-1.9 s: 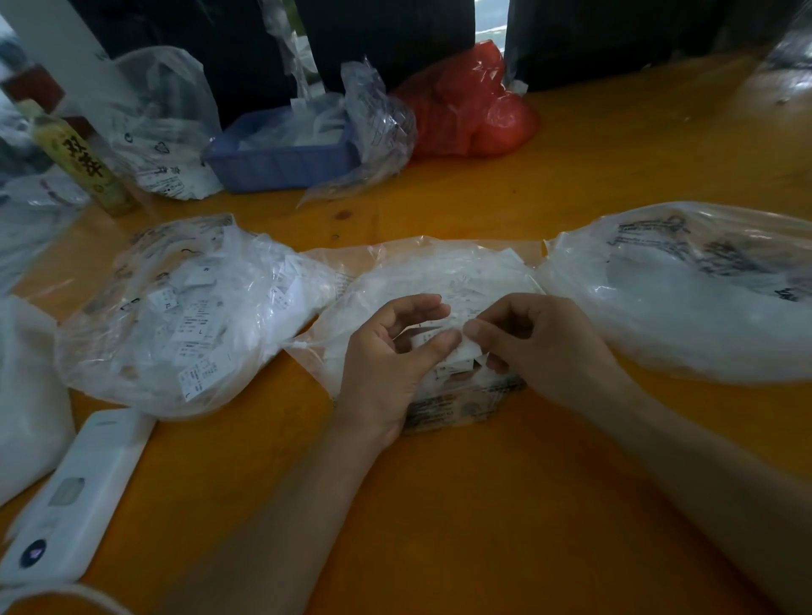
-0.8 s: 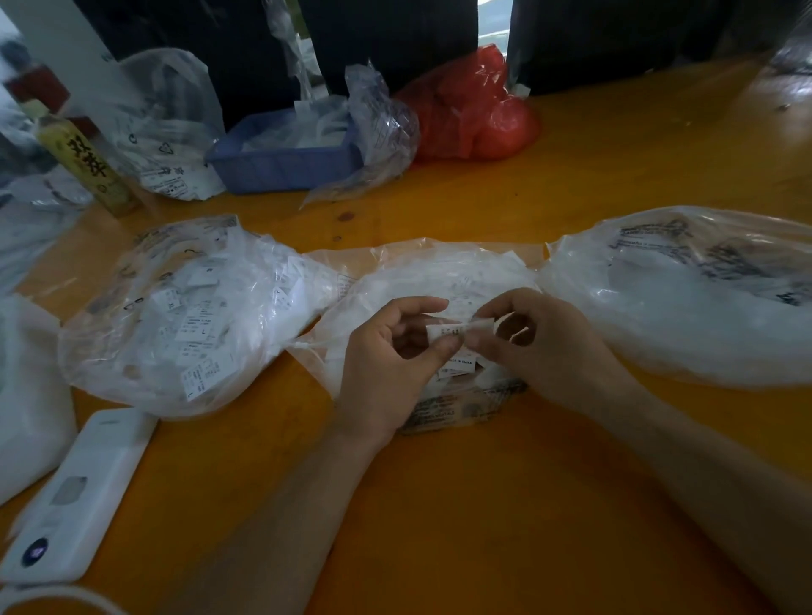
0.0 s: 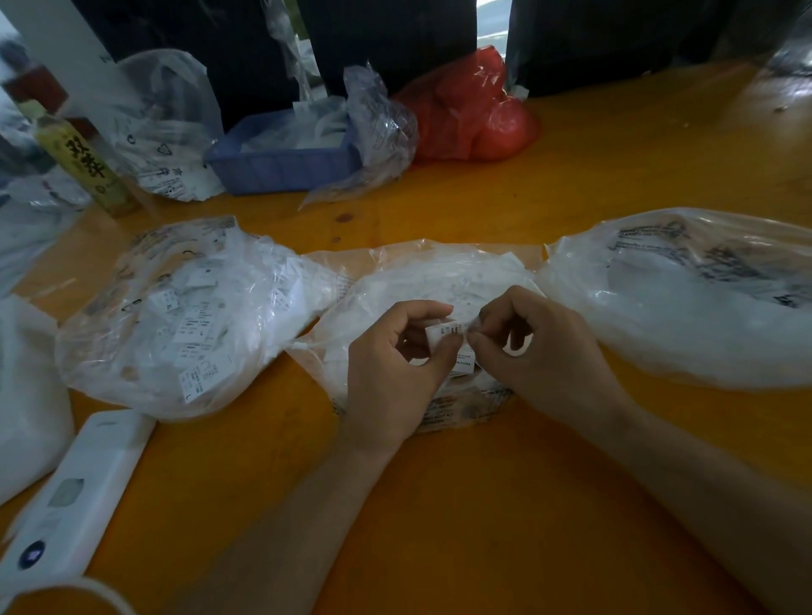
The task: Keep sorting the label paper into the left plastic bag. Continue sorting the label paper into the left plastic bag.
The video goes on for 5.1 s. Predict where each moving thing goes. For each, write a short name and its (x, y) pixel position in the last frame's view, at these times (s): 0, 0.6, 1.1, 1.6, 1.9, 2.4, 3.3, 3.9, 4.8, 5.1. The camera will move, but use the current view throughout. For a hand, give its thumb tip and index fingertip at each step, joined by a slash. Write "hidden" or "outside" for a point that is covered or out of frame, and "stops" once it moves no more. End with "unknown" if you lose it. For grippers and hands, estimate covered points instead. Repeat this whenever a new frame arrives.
white printed paper label: (447, 335) (442, 334) (429, 322) (184, 290) (177, 293) (162, 299) stops
white printed paper label: hidden hidden hidden hidden hidden hidden hidden hidden (468, 316) (505, 293)
left hand: (457, 334)/(448, 305) (454, 335)/(445, 307) (435, 328)/(428, 291) (175, 304)/(180, 284) (197, 302)/(188, 298) (265, 252)/(276, 242) (415, 297)/(424, 296) (402, 299)/(407, 290) (415, 309)/(416, 297) (428, 313)/(429, 302)
right hand: (473, 333)/(485, 338) (505, 291)/(511, 279) (482, 313)/(489, 314) (619, 250)/(633, 285) (640, 290)/(640, 302) (592, 226)/(600, 225) (649, 277)/(662, 286) (449, 369)/(450, 334) (485, 309)/(487, 304) (501, 306)/(498, 282)

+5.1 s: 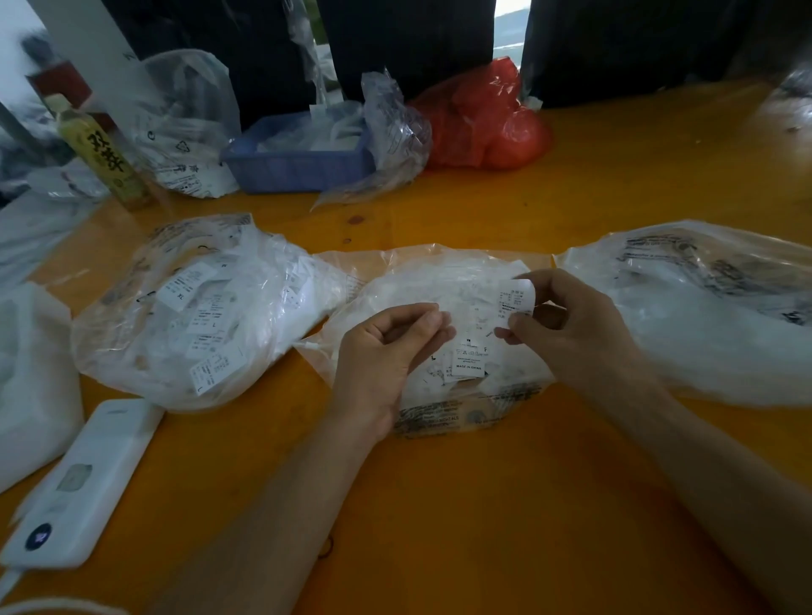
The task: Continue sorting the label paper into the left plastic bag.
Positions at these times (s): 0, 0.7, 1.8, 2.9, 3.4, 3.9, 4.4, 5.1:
white printed paper label: (514, 299) (515, 289) (486, 321) (462, 338) (397, 280) (204, 273) hidden hidden
left hand: (438, 316)/(438, 305) (462, 328)/(459, 313) (460, 331)/(456, 310) (454, 322)/(456, 308) (382, 291)/(383, 259) (174, 291)/(194, 254) (214, 316)/(216, 295) (512, 347)/(490, 311)
right hand: (510, 312)/(508, 288) (505, 303)/(513, 274) (493, 318)/(503, 312) (469, 338)/(463, 325) (533, 280)/(539, 272) (653, 300)/(643, 312) (631, 264)/(646, 275) (479, 356)/(479, 325)

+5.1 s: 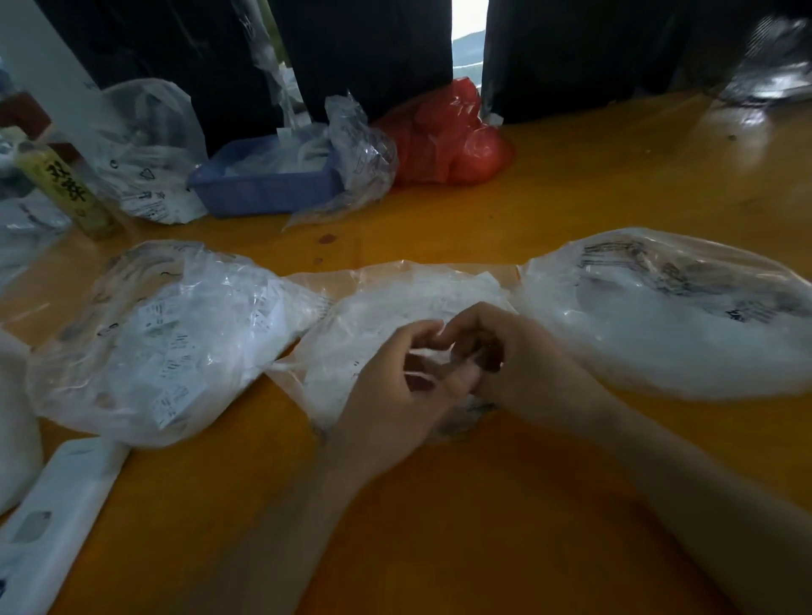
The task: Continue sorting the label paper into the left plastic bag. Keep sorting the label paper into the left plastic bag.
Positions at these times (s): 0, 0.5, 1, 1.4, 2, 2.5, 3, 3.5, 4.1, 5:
white printed paper label: hidden hidden hidden hidden (457, 339) (478, 325) (465, 335) (463, 336) (450, 358) (439, 346)
left hand: (476, 360)/(455, 324) (410, 338)/(432, 343) (385, 332)/(383, 326) (388, 330)/(395, 322) (401, 337)/(402, 327) (413, 339)/(415, 330) (426, 344)/(424, 328) (430, 346)/(427, 327) (432, 348)/(431, 332) (424, 342)/(420, 311)
right hand: (448, 370)/(445, 339) (450, 339)/(457, 343) (453, 346)/(448, 333) (433, 374)/(425, 350) (456, 338)/(456, 315) (477, 315)/(475, 314) (474, 325)/(466, 317) (478, 322)/(468, 316) (466, 340)/(454, 331) (463, 329)/(465, 323)

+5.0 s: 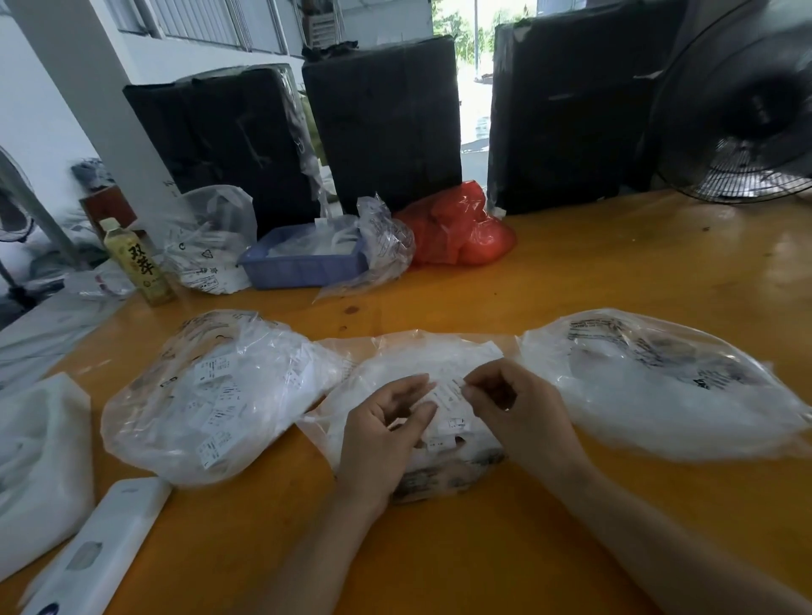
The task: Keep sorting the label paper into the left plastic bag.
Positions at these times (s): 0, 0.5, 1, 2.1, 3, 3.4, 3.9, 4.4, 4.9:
white printed paper label: (445, 401) (210, 372) hidden (218, 368) stops
left hand: (433, 399)/(430, 372) (205, 400)/(213, 392) (216, 368)/(225, 344) (448, 391)/(450, 385) (439, 387)/(436, 379) (400, 381)/(396, 377) (417, 382)/(418, 386) (411, 385)/(416, 385) (433, 390)/(430, 386)
right hand: (466, 389)/(468, 384) (616, 379)/(610, 390) (600, 348)/(592, 358) (453, 385)/(464, 390) (456, 383)/(455, 401) (451, 410)/(446, 387) (450, 411)/(445, 411) (472, 375)/(488, 352) (481, 370)/(485, 370)

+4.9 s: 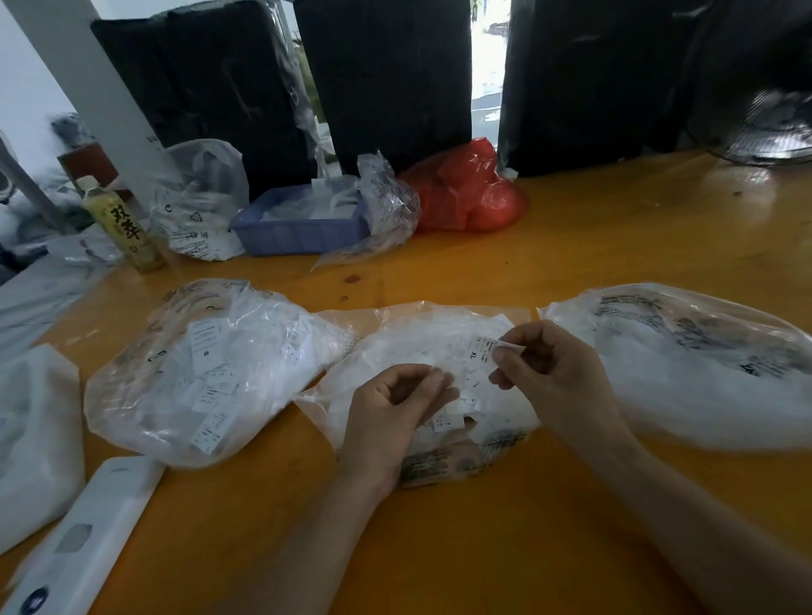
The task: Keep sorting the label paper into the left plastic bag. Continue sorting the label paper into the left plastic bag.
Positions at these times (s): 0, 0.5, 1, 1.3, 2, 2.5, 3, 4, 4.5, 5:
white printed paper label: (490, 353) (476, 363) (477, 365) (472, 372) (467, 384) (458, 391) (184, 339) (204, 360) (216, 372) (216, 372)
left hand: (444, 371)/(440, 365) (453, 380)/(450, 365) (460, 391)/(463, 373) (457, 390)/(458, 373) (455, 382)/(454, 369) (452, 382)/(447, 354) (162, 353)/(167, 325) (264, 326)/(277, 306) (476, 380)/(481, 384) (452, 355)/(451, 367)
right hand: (497, 349)/(501, 349) (492, 354)/(491, 344) (491, 354)/(490, 345) (488, 363)/(480, 352) (482, 365)/(484, 353) (475, 369)/(480, 369) (617, 314)/(615, 335) (577, 306)/(573, 287) (463, 397)/(449, 348) (475, 368)/(475, 380)

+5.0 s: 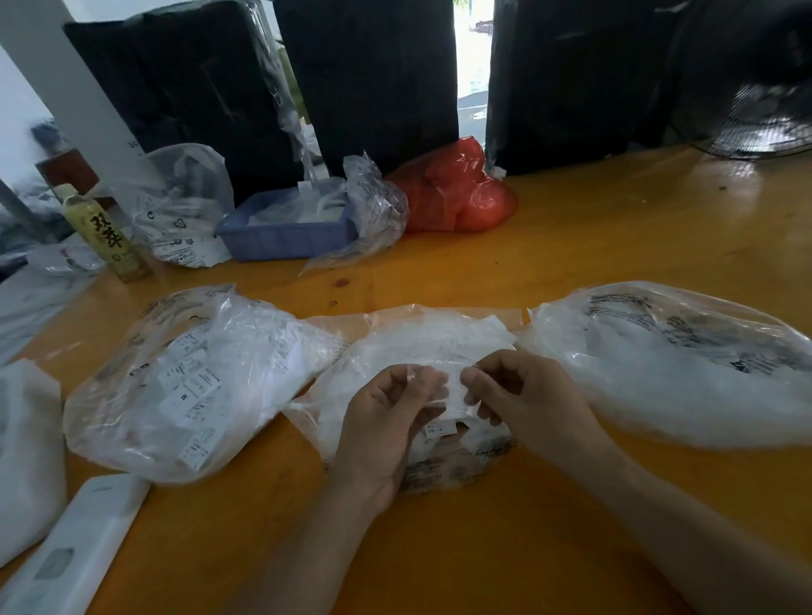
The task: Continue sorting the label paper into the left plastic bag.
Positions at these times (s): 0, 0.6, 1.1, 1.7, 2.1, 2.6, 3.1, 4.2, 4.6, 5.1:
white printed paper label: hidden hidden hidden hidden hidden (483, 359) (495, 360) (457, 383) (458, 397) (455, 394)
left hand: (441, 361)/(441, 373) (401, 372)/(398, 365) (406, 368)/(411, 361) (397, 368)/(402, 362) (404, 371)/(409, 363) (414, 379)/(419, 365) (427, 376)/(433, 368) (436, 388)/(441, 376) (441, 391)/(446, 380) (437, 387)/(438, 371)
right hand: (466, 373)/(466, 385) (458, 396)/(459, 375) (446, 409)/(451, 384) (452, 398)/(453, 401) (475, 364)/(483, 370) (491, 349)/(497, 358) (488, 358)/(486, 354) (477, 367)/(469, 360) stops

